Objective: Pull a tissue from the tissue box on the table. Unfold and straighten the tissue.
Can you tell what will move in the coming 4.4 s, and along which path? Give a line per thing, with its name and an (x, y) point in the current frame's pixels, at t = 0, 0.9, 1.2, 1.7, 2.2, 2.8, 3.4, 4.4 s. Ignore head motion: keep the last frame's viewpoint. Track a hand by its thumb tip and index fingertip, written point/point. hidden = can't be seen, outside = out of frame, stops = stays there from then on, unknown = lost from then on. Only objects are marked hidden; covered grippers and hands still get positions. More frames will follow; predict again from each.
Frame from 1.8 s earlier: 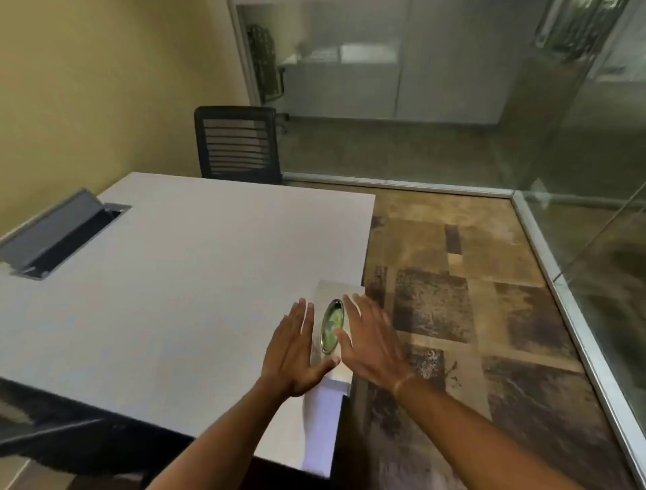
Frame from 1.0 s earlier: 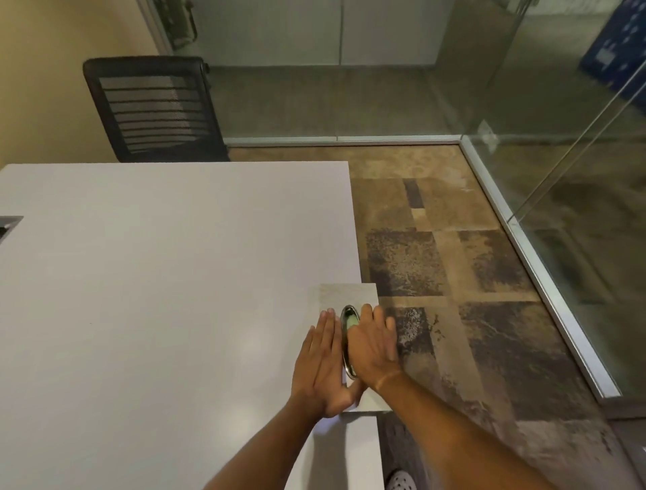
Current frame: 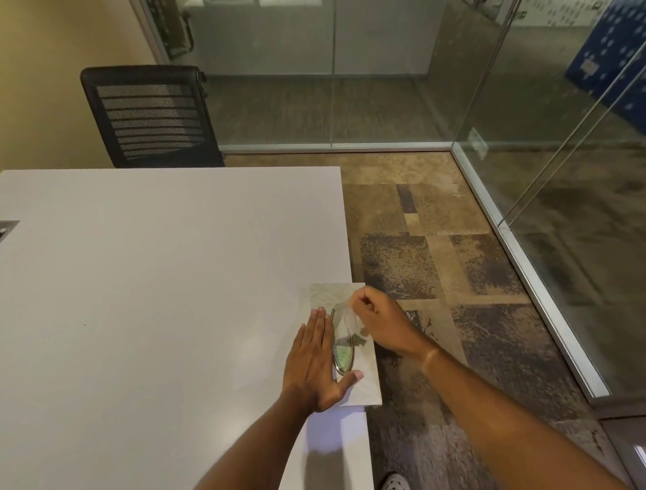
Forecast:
white paper tissue: (348, 321) (388, 282) (398, 274) (409, 268) (419, 259) (453, 258) (432, 270) (444, 285)
left hand: (361, 368)/(329, 314) (369, 272)/(376, 291) (378, 254)/(380, 270) (390, 248)/(387, 259) (398, 242)/(388, 255) (415, 259)/(420, 267) (371, 220)/(378, 232) (396, 215)/(392, 226)
right hand: (351, 301)/(350, 311) (412, 252)/(405, 262) (401, 250)/(401, 246) (436, 244)/(425, 246) (428, 257)/(429, 243) (489, 222)/(481, 226) (468, 237)/(461, 250) (515, 247)/(457, 255)

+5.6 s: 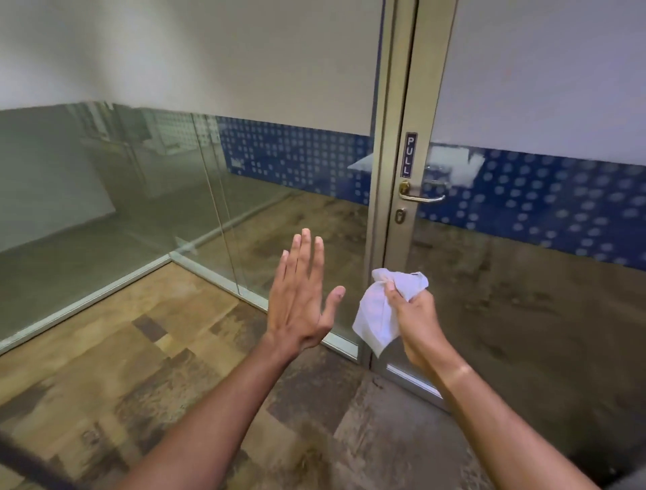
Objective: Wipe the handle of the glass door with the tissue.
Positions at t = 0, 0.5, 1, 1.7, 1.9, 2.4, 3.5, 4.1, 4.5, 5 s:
white paper tissue: (384, 308) (428, 256) (418, 206) (405, 179) (400, 181) (401, 192) (419, 197) (438, 204) (444, 204) (441, 224)
left hand: (338, 286)/(315, 240) (380, 232)/(369, 198) (380, 199)/(377, 172) (397, 178)/(395, 153) stops
right hand: (387, 283)/(376, 279) (437, 237)/(422, 235) (437, 190)/(417, 202) (409, 188)/(402, 184) (393, 185)/(398, 188) (402, 195)/(406, 191) (428, 194)/(425, 196) (445, 199)/(444, 200) (444, 207)/(447, 194) (444, 226)/(437, 217)

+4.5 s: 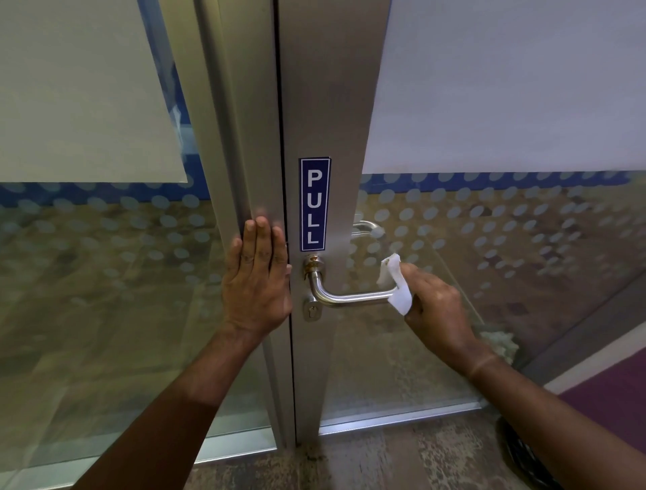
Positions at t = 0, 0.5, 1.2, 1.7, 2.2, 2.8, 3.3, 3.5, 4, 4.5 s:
white paper tissue: (397, 285) (420, 335) (328, 368) (313, 310) (296, 288) (298, 270) (303, 281) (309, 276) (315, 273) (325, 271)
right hand: (398, 290)/(394, 264) (421, 336)/(406, 326) (333, 355)/(322, 344) (320, 298)/(313, 293) (297, 286)/(304, 276) (301, 279)/(309, 275) (313, 275)/(311, 268) (317, 273)/(315, 265) (329, 263)/(326, 273) (336, 275)/(337, 285)

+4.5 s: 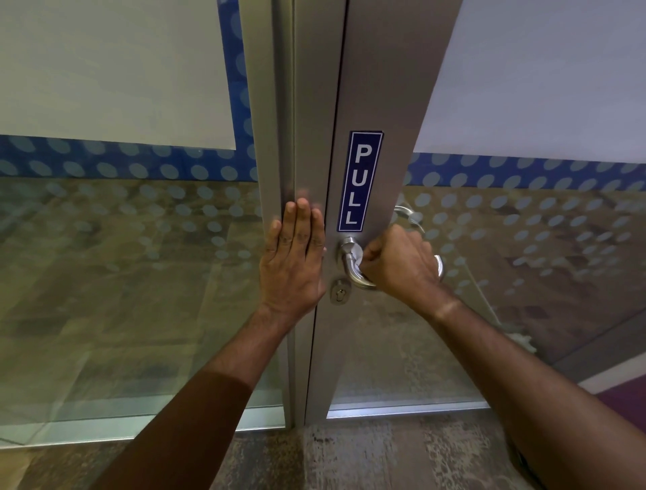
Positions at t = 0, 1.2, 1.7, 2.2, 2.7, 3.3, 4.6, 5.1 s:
white paper tissue: (358, 254) (349, 309) (330, 265) (332, 272) (369, 263) (384, 314) (364, 248) (355, 280)
right hand: (369, 259)/(370, 269) (347, 307)/(360, 297) (326, 263)/(334, 263) (327, 271)/(336, 273) (363, 259)/(367, 256) (364, 306)/(370, 307) (364, 249)/(361, 246) (366, 296)/(357, 286)

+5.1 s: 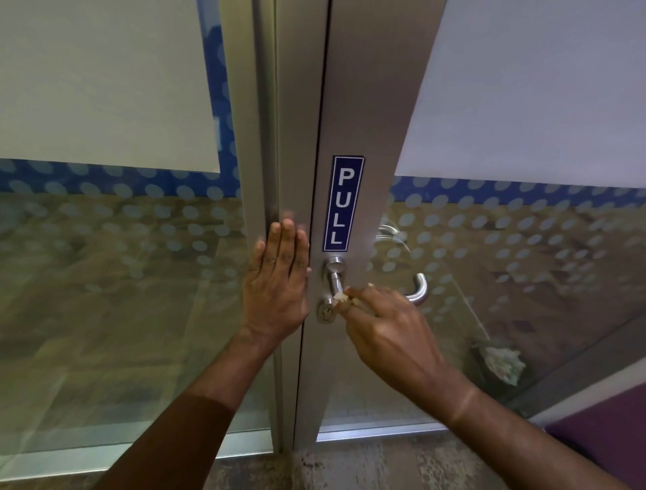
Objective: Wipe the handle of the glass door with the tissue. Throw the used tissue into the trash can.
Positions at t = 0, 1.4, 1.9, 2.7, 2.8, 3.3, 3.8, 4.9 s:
white paper tissue: (342, 299) (350, 321) (362, 326) (565, 394) (618, 414) outside outside hidden
left hand: (304, 263)/(297, 226) (304, 265)/(298, 223) (309, 272)/(297, 222) (509, 399)/(501, 326) (547, 415)/(540, 340) outside outside outside
right hand: (352, 315)/(344, 305) (341, 320)/(342, 296) (355, 317)/(359, 310) (558, 397)/(567, 376) (612, 417)/(623, 396) outside outside outside

